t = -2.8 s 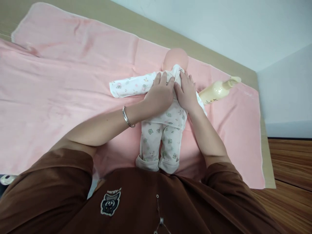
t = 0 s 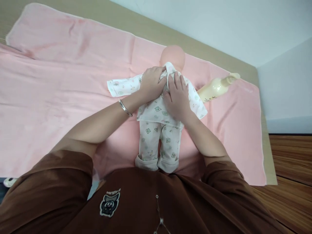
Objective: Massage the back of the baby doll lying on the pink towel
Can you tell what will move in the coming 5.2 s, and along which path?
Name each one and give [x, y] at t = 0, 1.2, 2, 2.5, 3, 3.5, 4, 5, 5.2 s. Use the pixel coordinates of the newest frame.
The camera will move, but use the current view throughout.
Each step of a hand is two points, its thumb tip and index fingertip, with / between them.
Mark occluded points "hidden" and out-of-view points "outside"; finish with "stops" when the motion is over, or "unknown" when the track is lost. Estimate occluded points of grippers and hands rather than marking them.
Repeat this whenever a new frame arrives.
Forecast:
left hand: [166, 75]/[169, 72] [166, 81]/[169, 74] [168, 78]/[166, 70] [167, 79]/[168, 70] [170, 80]/[171, 78] [170, 89]/[172, 77] [167, 79]/[166, 76] stops
right hand: [166, 92]/[167, 77] [172, 85]/[176, 72] [175, 79]/[178, 70] [175, 78]/[177, 71] unknown

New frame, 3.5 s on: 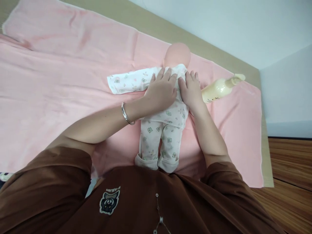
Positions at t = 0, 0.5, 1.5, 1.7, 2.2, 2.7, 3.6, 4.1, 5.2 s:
left hand: [172, 87]/[175, 75] [169, 77]/[169, 74] [171, 78]/[169, 74] [172, 77]/[169, 74] [169, 77]/[166, 75] [168, 76]/[165, 74] [172, 69]/[163, 73] [167, 73]/[166, 72] [167, 74]/[168, 75]
right hand: [177, 78]/[184, 71] [174, 86]/[176, 71] [175, 80]/[179, 74] [174, 80]/[179, 74] [174, 80]/[179, 76] [174, 78]/[180, 76] [173, 85]/[173, 71] [170, 88]/[175, 72] [172, 86]/[171, 73]

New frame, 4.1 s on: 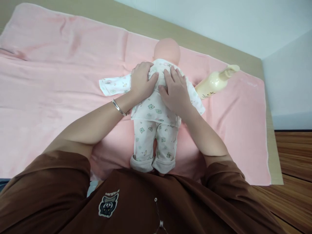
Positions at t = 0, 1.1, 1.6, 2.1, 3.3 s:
baby doll in white patterned pajamas: [157, 105] [157, 105] [157, 105] [157, 106] [162, 111]
left hand: [157, 71]/[157, 70] [157, 72]/[159, 73] [159, 70]/[161, 75] [160, 70]/[159, 73] [250, 26]/[264, 44]
right hand: [161, 86]/[166, 70] [163, 84]/[162, 71] [163, 87]/[161, 72] [158, 98]/[157, 80] [254, 38]/[245, 32]

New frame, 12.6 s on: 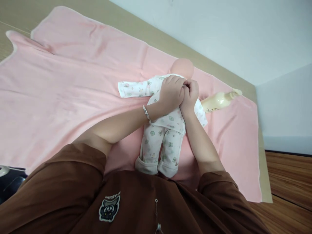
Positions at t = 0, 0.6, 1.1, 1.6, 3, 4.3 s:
left hand: [179, 87]/[185, 88] [173, 86]/[173, 79] [169, 83]/[170, 78] [169, 84]/[170, 79] [172, 87]/[172, 82] [178, 95]/[178, 89]
right hand: [185, 86]/[182, 86] [182, 89]/[180, 82] [173, 100]/[171, 84] [170, 104]/[173, 89] [178, 90]/[185, 79] [181, 92]/[182, 91]

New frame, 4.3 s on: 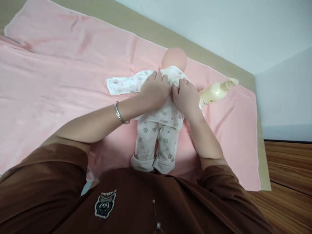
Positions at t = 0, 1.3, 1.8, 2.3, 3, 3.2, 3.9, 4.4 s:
left hand: [171, 89]/[172, 82] [165, 79]/[170, 83] [169, 78]/[167, 74] [167, 78]/[164, 75] [168, 87]/[167, 84] [168, 86]/[170, 87] [167, 84]/[168, 90] [168, 84]/[167, 78]
right hand: [175, 86]/[176, 84] [168, 94]/[173, 78] [172, 85]/[176, 76] [170, 81]/[175, 77] [173, 82]/[177, 77] [174, 80]/[178, 79] [174, 80]/[176, 84] [174, 79]/[175, 81]

